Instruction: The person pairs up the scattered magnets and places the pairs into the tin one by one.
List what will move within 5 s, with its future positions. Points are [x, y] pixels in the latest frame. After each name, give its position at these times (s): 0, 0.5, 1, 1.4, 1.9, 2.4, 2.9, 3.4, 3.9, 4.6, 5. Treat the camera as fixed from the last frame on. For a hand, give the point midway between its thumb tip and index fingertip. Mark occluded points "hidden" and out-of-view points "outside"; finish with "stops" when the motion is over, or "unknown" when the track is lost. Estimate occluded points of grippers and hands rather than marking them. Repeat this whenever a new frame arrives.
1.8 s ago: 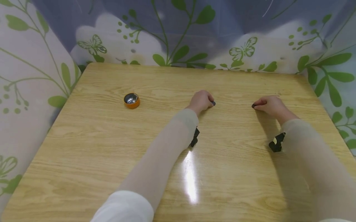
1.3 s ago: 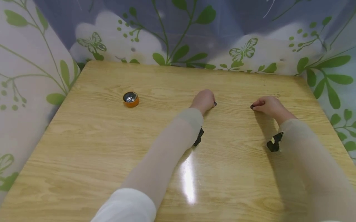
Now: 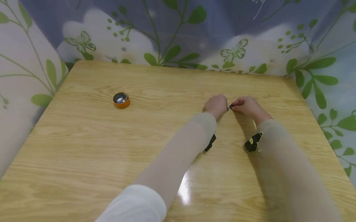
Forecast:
small dark magnet: [228, 109] [230, 107] [231, 106] [232, 105] [232, 105] [232, 105] [231, 106] [232, 106] [232, 105] [232, 106] [236, 105]
left hand: [223, 108] [228, 106] [226, 109] [217, 111] [193, 111] [169, 112] [150, 113] [130, 110] [119, 101] [126, 100] [126, 99]

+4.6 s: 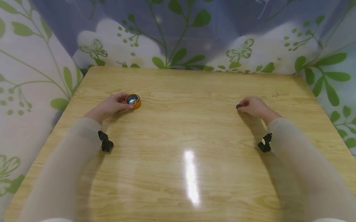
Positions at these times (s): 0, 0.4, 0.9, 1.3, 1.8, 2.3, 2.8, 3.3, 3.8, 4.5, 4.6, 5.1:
small dark magnet: [239, 105] [243, 105] [242, 102] [238, 98] [227, 97] [214, 95] [200, 94] [188, 94] [175, 93] [159, 90] [157, 91] [148, 92]
small dark magnet: [238, 107] [242, 106] [241, 104] [237, 100] [226, 98] [213, 97] [199, 96] [187, 95] [174, 94] [157, 92] [156, 92] [147, 93]
right hand: [236, 108] [239, 106] [238, 104] [234, 100] [224, 99] [212, 98] [199, 97] [187, 96] [174, 95] [159, 93] [158, 92] [150, 94]

